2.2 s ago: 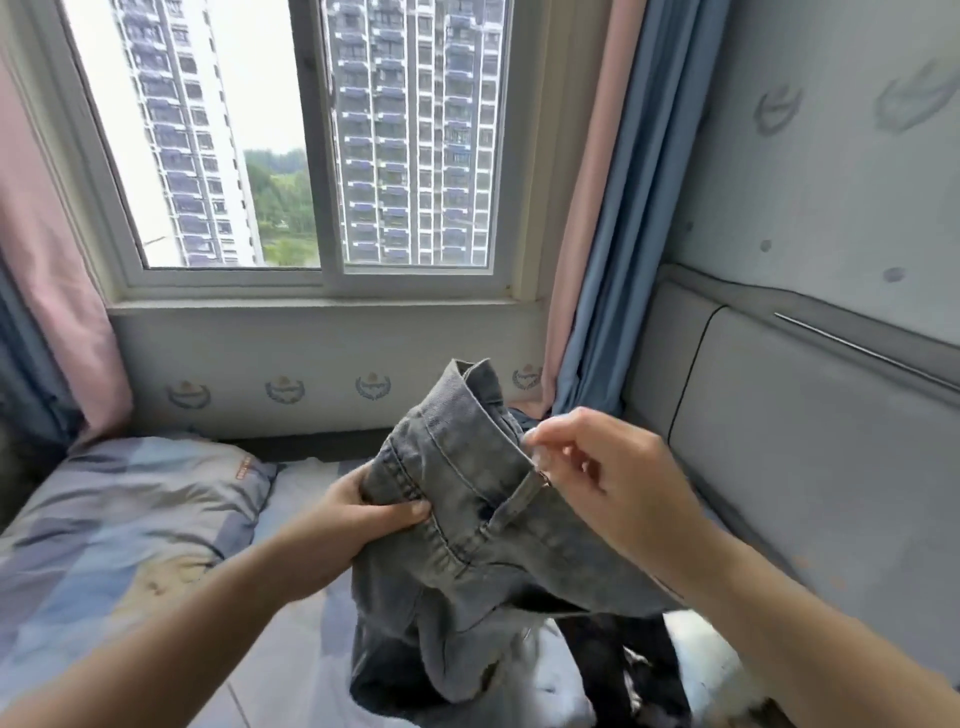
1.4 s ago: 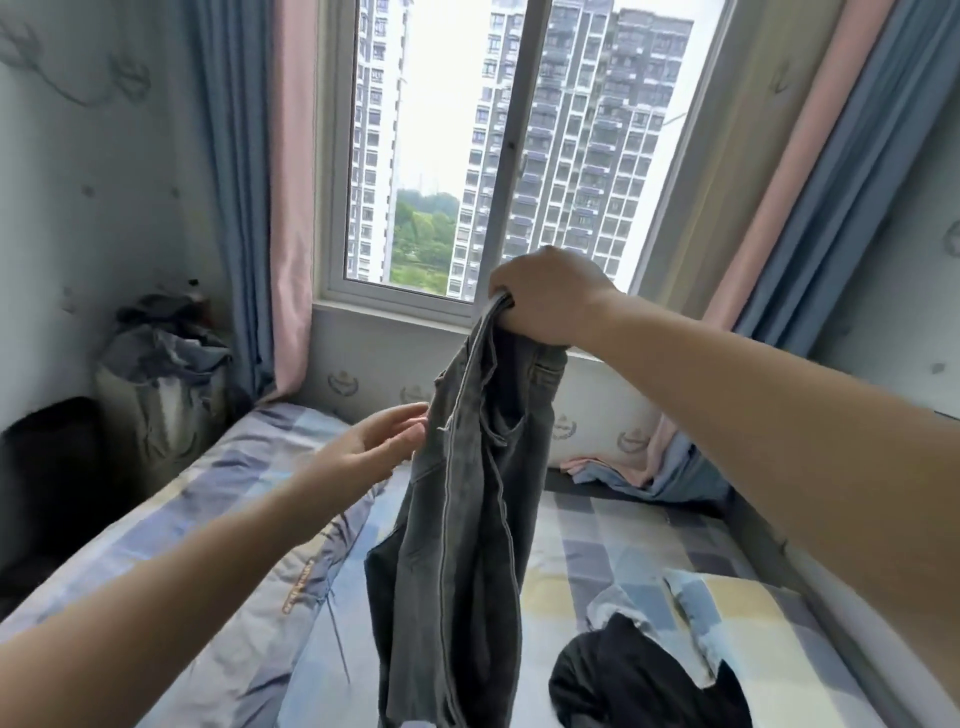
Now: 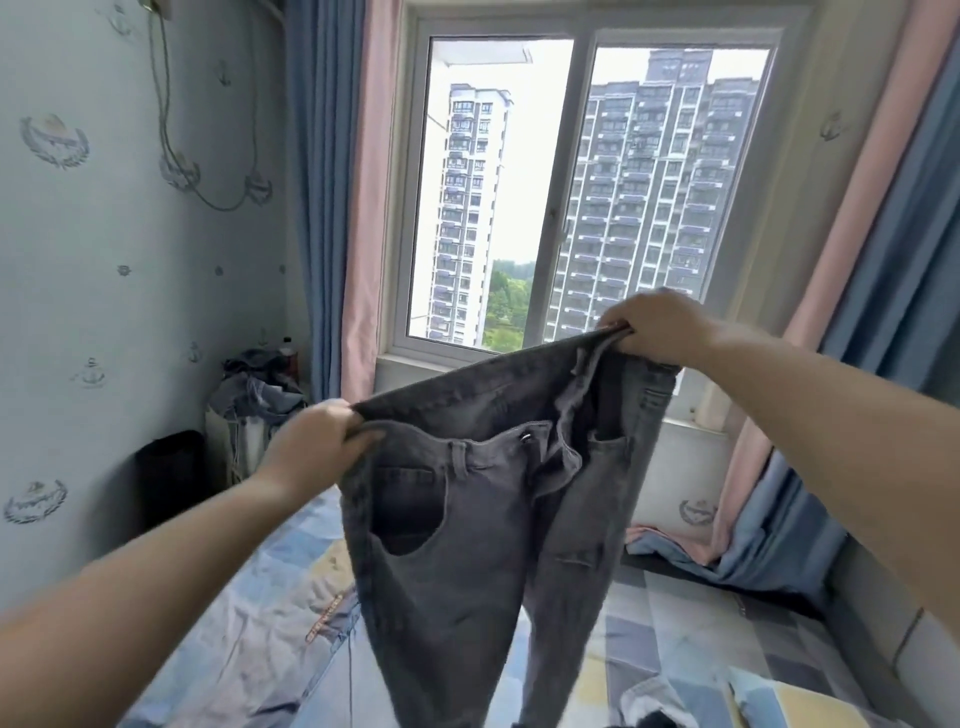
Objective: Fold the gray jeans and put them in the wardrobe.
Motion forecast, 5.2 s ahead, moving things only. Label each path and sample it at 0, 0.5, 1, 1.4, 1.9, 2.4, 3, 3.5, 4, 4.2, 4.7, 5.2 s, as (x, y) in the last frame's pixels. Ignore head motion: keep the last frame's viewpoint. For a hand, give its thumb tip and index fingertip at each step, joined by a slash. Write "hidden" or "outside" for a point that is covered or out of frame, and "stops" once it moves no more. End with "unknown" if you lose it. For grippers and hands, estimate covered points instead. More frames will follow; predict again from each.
gray jeans: (495, 518) (529, 457) (544, 371) (401, 664) outside outside outside outside outside outside outside outside
left hand: (384, 428)/(366, 442) (488, 270)/(468, 286) (443, 182)/(399, 203) (213, 540)/(177, 564) (10, 629)/outside outside (33, 723)/(51, 715) (118, 711)/(134, 692) outside outside outside outside
right hand: (618, 335)/(603, 340) (787, 297)/(756, 309) (737, 130)/(708, 139) (453, 426)/(435, 433) (227, 520)/(218, 525) (131, 622)/(137, 599) (91, 721)/(95, 710) (140, 727)/(157, 711) outside outside outside outside

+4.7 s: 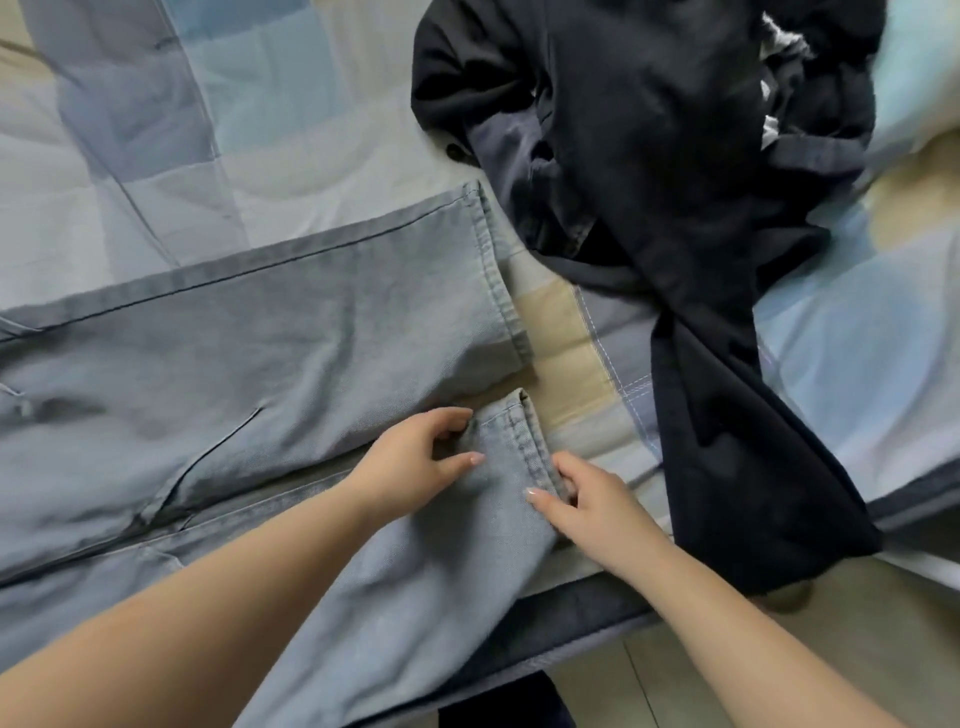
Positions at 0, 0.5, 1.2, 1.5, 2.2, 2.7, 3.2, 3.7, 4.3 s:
gray jeans: (255, 465) (268, 437) (266, 405) (274, 413) (334, 461) (221, 472) (221, 472) (221, 472) (186, 471)
left hand: (481, 455)/(470, 404) (494, 417)/(482, 411) (454, 326)/(470, 317) (453, 365)/(458, 339) (480, 266)/(451, 225) (345, 445)/(354, 442) outside outside outside
right hand: (521, 491)/(530, 490) (571, 578)/(602, 603) (481, 363)/(491, 365) (488, 392)/(492, 407) (524, 382)/(507, 343) (482, 570)/(479, 539) outside outside outside

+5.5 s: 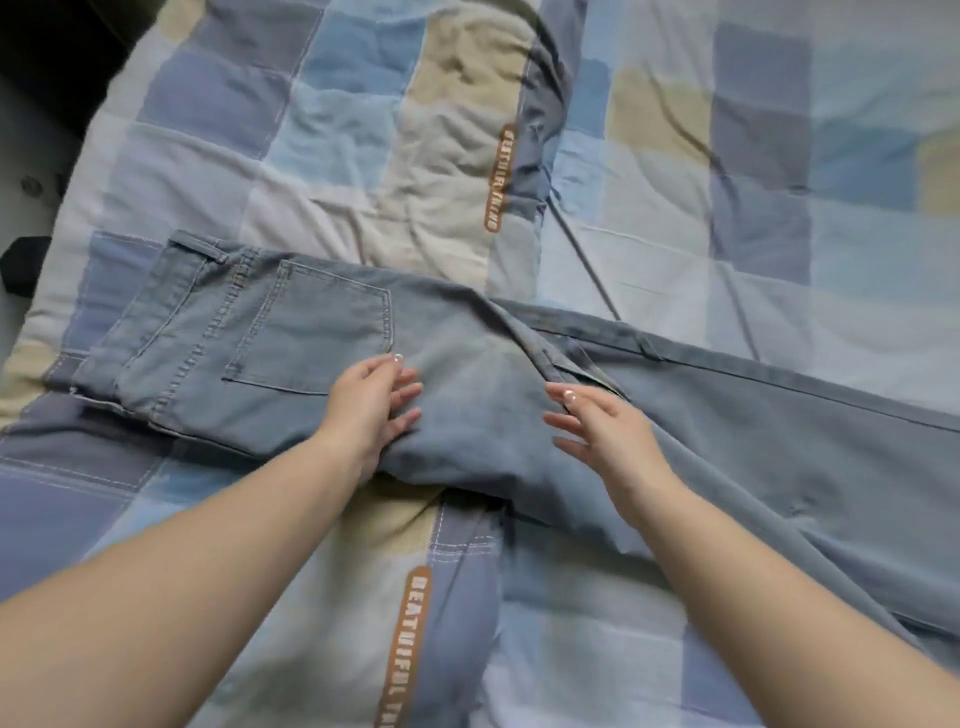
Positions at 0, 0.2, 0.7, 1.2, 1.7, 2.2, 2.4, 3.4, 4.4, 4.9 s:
gray jeans: (495, 413) (495, 413) (495, 413) (869, 523) outside (838, 479) (844, 490) outside (755, 513) (433, 422)
left hand: (398, 358)/(403, 359) (552, 474)/(559, 477) outside outside outside (953, 524)/(957, 526) (929, 512)/(937, 516) outside (946, 653)/(955, 641) (322, 437)/(321, 453)
right hand: (565, 392)/(547, 386) (719, 507)/(701, 503) outside outside outside outside outside outside outside (495, 213)/(454, 200)

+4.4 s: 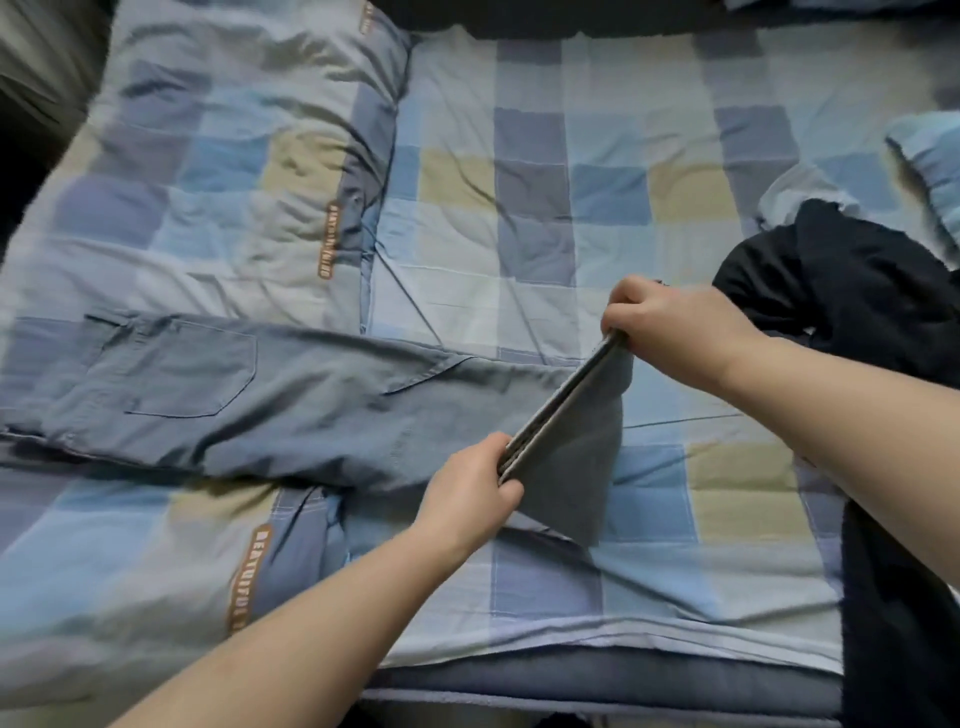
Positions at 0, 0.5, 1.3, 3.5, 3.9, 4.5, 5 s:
gray jeans: (375, 413) (293, 400) (250, 409) (170, 364) (153, 381) (161, 388) (153, 386)
left hand: (506, 480)/(508, 471) (132, 417)/(134, 429) outside unknown
right hand: (630, 331)/(611, 322) (236, 266)/(214, 261) (82, 308)/(49, 286) outside (32, 463)/(41, 430) (78, 475)/(83, 443) (51, 493)/(30, 491)

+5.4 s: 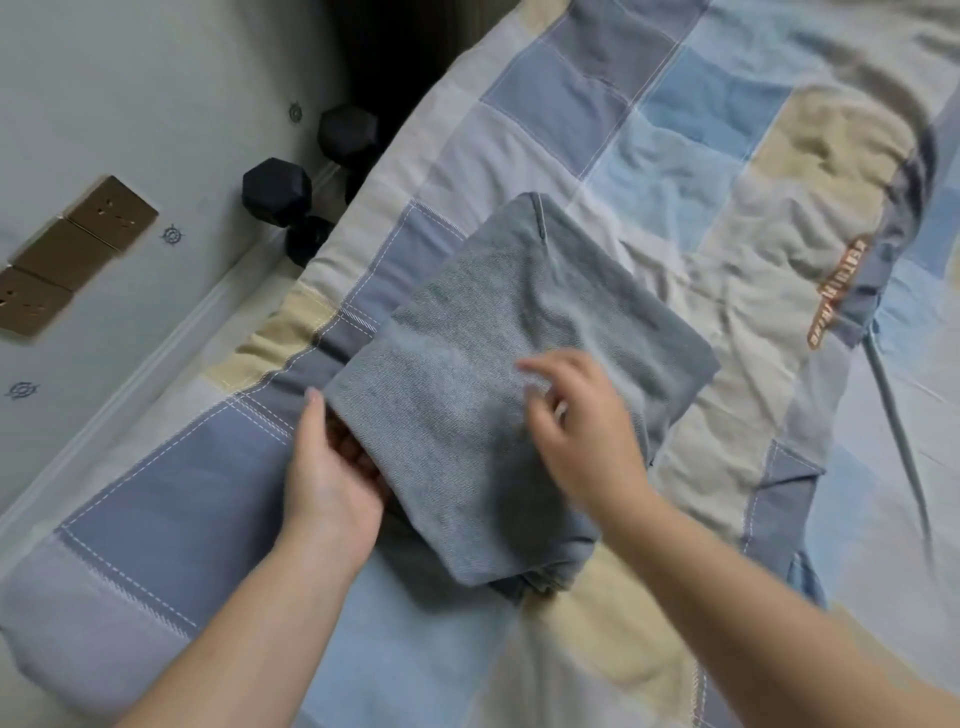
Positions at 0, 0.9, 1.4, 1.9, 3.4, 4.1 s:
gray jeans: (510, 383) (497, 382) (501, 378) (515, 386) (569, 462) hidden
left hand: (328, 384)/(371, 383) (491, 549)/(457, 555) (576, 568)/(559, 572) (607, 651)/(590, 674) (491, 415)/(478, 396) unknown
right hand: (529, 390)/(513, 363) (664, 330)/(665, 328) (690, 351)/(693, 364) (716, 344)/(720, 343) (664, 493)/(681, 472) unknown

